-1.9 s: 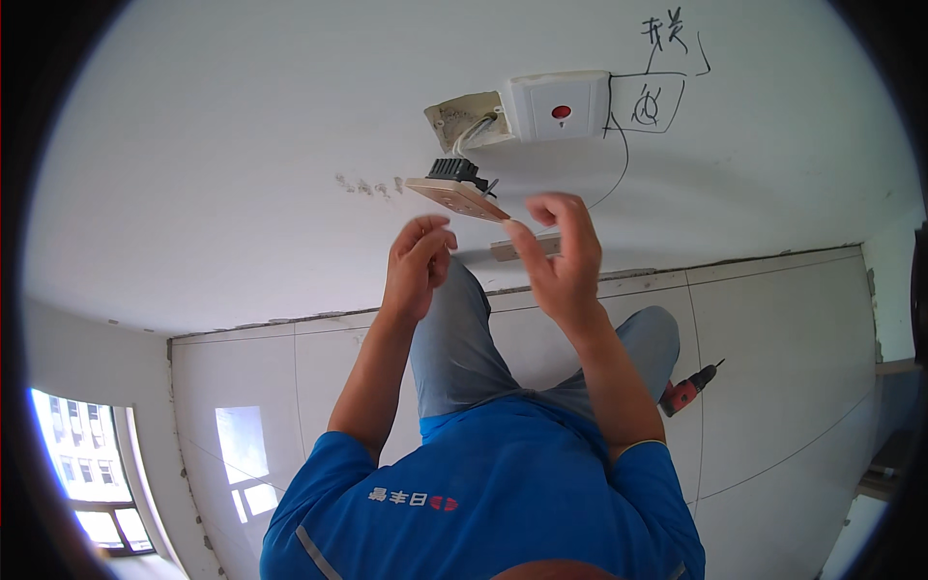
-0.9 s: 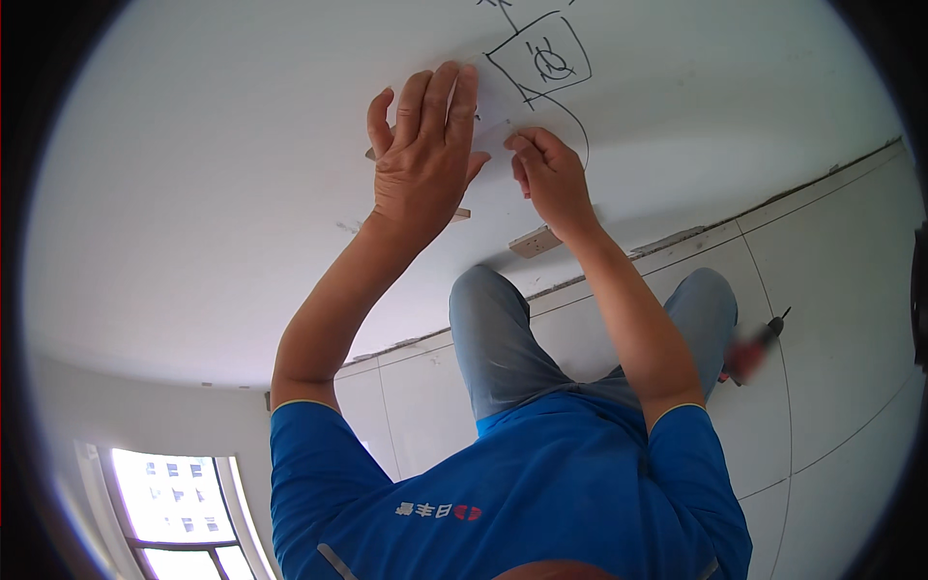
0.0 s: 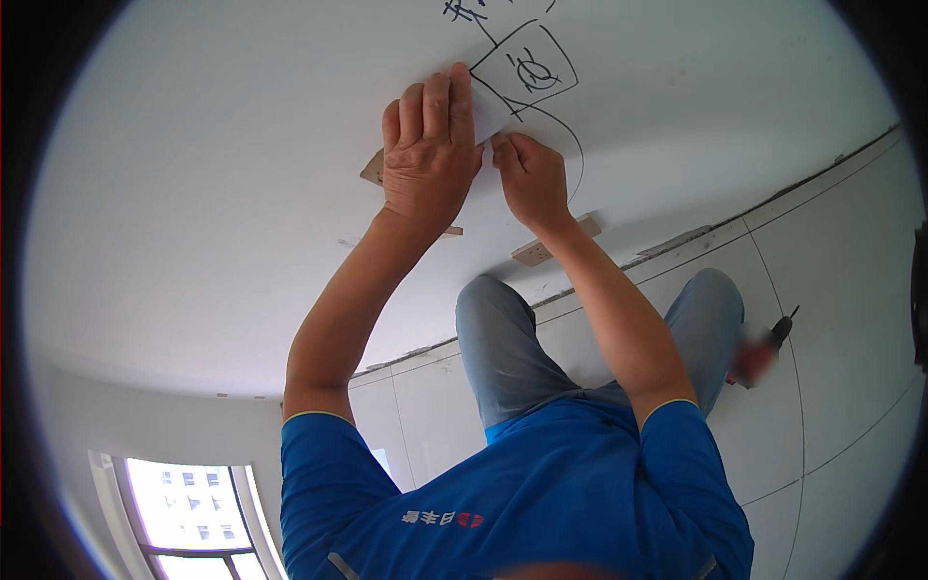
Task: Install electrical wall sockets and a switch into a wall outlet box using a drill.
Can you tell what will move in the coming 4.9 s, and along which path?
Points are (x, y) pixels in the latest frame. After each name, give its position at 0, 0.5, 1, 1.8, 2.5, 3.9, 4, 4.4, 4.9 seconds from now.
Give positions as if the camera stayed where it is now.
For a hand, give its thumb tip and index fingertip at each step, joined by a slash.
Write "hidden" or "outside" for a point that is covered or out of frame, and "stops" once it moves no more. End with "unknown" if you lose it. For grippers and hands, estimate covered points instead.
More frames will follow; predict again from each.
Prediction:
long metal screw: hidden hidden hidden hidden (455, 143) (439, 156) (442, 154) (440, 158) (501, 140)
left hand: (468, 140)/(460, 68) (461, 129)/(461, 71) (464, 127)/(463, 70) (469, 136)/(465, 66) (447, 157)/(435, 59) (418, 163)/(420, 66) (415, 164)/(410, 68) (415, 169)/(396, 77) (444, 172)/(447, 88)
right hand: (497, 137)/(496, 162) (503, 138)/(503, 156) (511, 140)/(512, 160) (503, 137)/(502, 155) (469, 169)/(455, 170) (449, 188)/(444, 190) (450, 178)/(446, 185) (451, 178)/(449, 188) (510, 149)/(506, 158)

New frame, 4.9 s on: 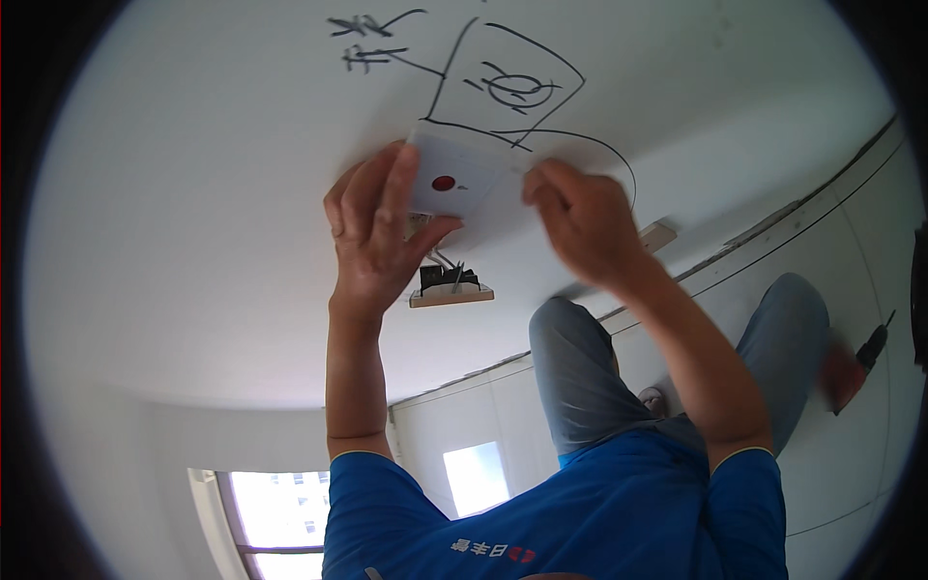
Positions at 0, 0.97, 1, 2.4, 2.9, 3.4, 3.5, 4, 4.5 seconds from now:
long metal screw: (518, 173) (520, 138) (521, 137) hidden hidden (558, 151) (528, 137) (482, 95) (411, 134)
left hand: (463, 224)/(414, 146) (509, 192)/(414, 132) (509, 189)/(415, 131) (501, 117)/(582, 85) (538, 96)/(588, 74) (532, 208)/(606, 161) (529, 201)/(594, 157) (519, 220)/(579, 173) (496, 199)/(562, 146)
right hand: (530, 182)/(530, 192) (545, 152)/(561, 149) (542, 152)/(562, 149) (544, 142)/(585, 135) (557, 144)/(581, 134) (573, 160)/(568, 156) (550, 140)/(543, 134) (479, 101)/(508, 95) (399, 131)/(403, 122)

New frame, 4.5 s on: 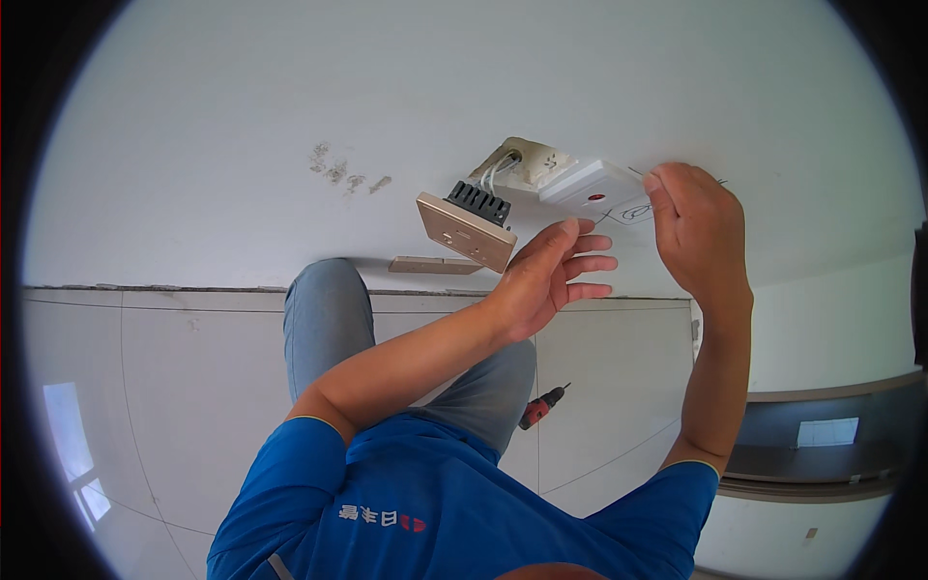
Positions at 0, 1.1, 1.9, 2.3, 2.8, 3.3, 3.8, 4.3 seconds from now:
long metal screw: (637, 173) (621, 173) (627, 171) (652, 190) (609, 186) (591, 171) (609, 167) (613, 173)
left hand: (565, 216)/(595, 228) (588, 174)/(646, 193) (558, 172)/(627, 192) (576, 192)/(625, 213) (569, 237)/(652, 204) (537, 186)/(635, 168) (538, 186)/(627, 158) (538, 190)/(626, 164)
right hand: (653, 181)/(661, 187) (621, 186)/(665, 190) (631, 181)/(660, 192) (659, 208)/(658, 206) (614, 205)/(601, 202) (578, 203)/(578, 197) (585, 199)/(595, 191) (602, 201)/(603, 196)

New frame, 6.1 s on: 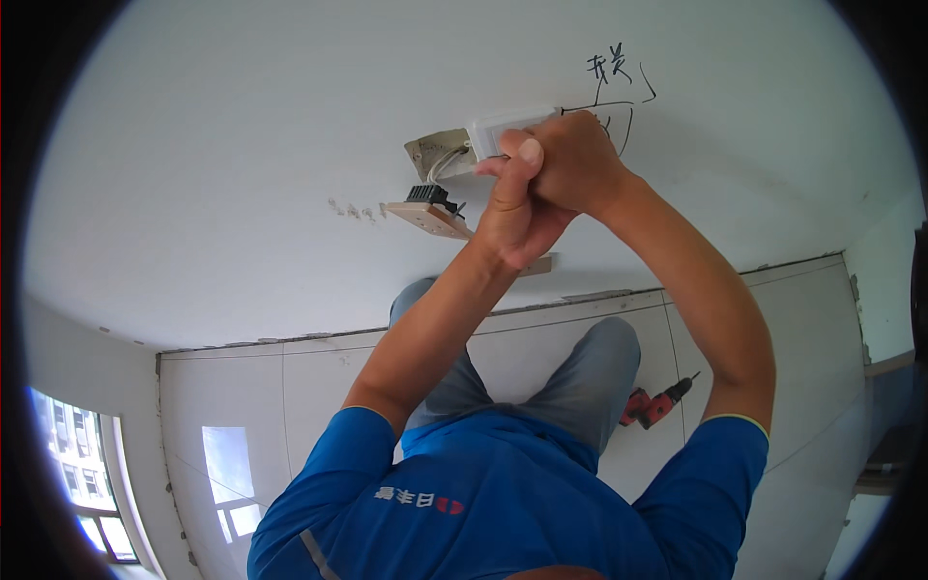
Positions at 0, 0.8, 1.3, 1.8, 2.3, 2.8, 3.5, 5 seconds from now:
long metal screw: hidden (556, 126) (520, 111) (521, 115) (557, 152) (588, 188) (527, 189) (493, 185)
left hand: (547, 140)/(589, 132) (500, 171)/(570, 172) (502, 152)/(594, 145) (517, 149)/(591, 142) (533, 149)/(594, 142) (575, 271)/(581, 239) (491, 185)/(568, 133) (445, 170)/(507, 156)
right hand: (507, 167)/(551, 162) (578, 132)/(578, 131) (538, 106)/(543, 104) (547, 108)/(536, 103) (554, 106)/(545, 103) (590, 197)/(576, 206) (526, 202)/(507, 205) (494, 206)/(492, 211)

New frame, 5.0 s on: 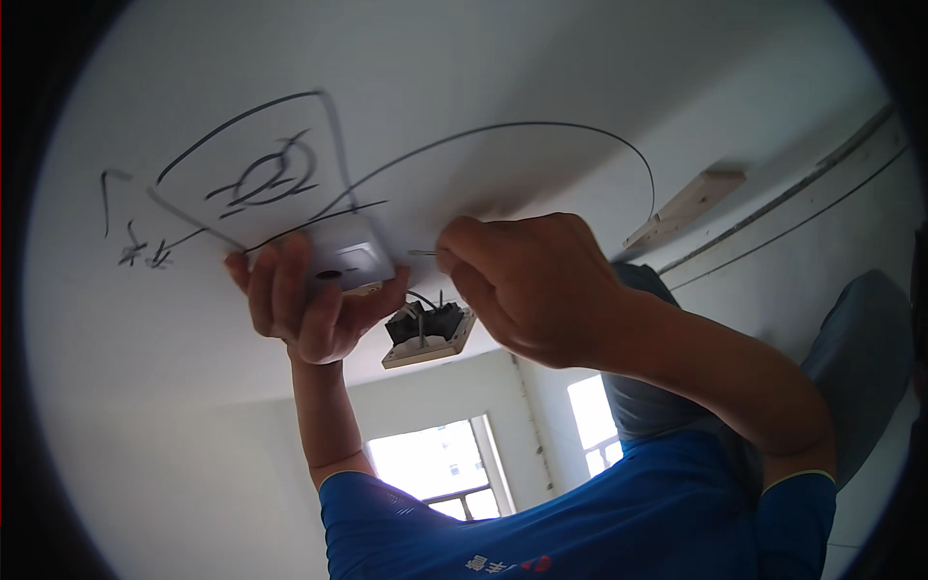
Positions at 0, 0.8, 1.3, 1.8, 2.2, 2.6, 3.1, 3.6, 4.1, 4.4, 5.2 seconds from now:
long metal screw: (423, 252) (394, 179) (413, 150) hidden hidden hidden (411, 112) (418, 123) hidden hidden (414, 182)
left hand: (400, 263)/(337, 286) (552, 412)/(520, 390) (332, 229)/(417, 69) (355, 200)/(412, 95) (534, 422)/(645, 306) (477, 344)/(625, 178) (280, 279)/(438, 29) (279, 245)/(396, 46) (271, 216)/(363, 41) (341, 386)/(362, 247) (417, 282)/(494, 167)
right hand: (453, 271)/(468, 267) (430, 173)/(429, 157) (472, 177)/(458, 134) (450, 179)/(481, 164) (589, 342)/(596, 314) (555, 254)/(547, 233) (449, 133)/(481, 116) (459, 147)/(482, 120) (462, 150)/(462, 108) (449, 310)/(427, 281) (415, 193)/(463, 210)

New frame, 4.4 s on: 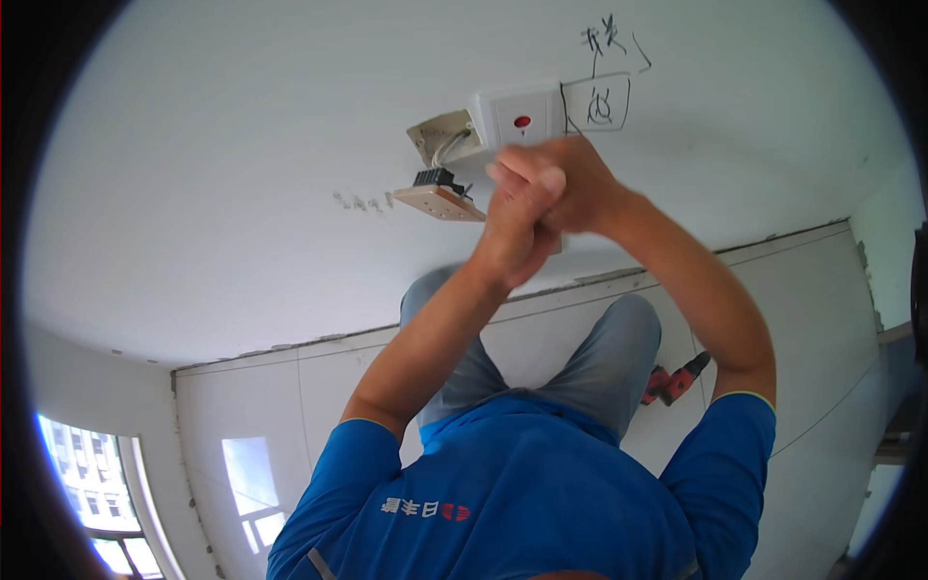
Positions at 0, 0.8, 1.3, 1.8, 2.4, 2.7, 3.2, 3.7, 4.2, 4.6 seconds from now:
long metal screw: hidden (536, 142) (542, 141) (549, 128) (556, 134) (522, 85) (466, 141) (424, 164) (568, 112) (540, 98)
left hand: (553, 174)/(572, 149) (533, 173)/(567, 171) (540, 186)/(579, 177) (544, 209)/(570, 197) (571, 226)/(587, 211) (582, 265)/(597, 252) (548, 329)/(551, 303) (424, 206)/(406, 175) (504, 145)/(521, 105) (537, 218)/(545, 199)
right hand: (513, 197)/(518, 177) (538, 146)/(528, 168) (549, 147)/(541, 167) (547, 135)/(560, 149) (559, 137)/(569, 146) (542, 79)/(538, 78) (464, 159)/(467, 163) (417, 162)/(409, 161) (582, 128)/(573, 132) (565, 126)/(558, 125)

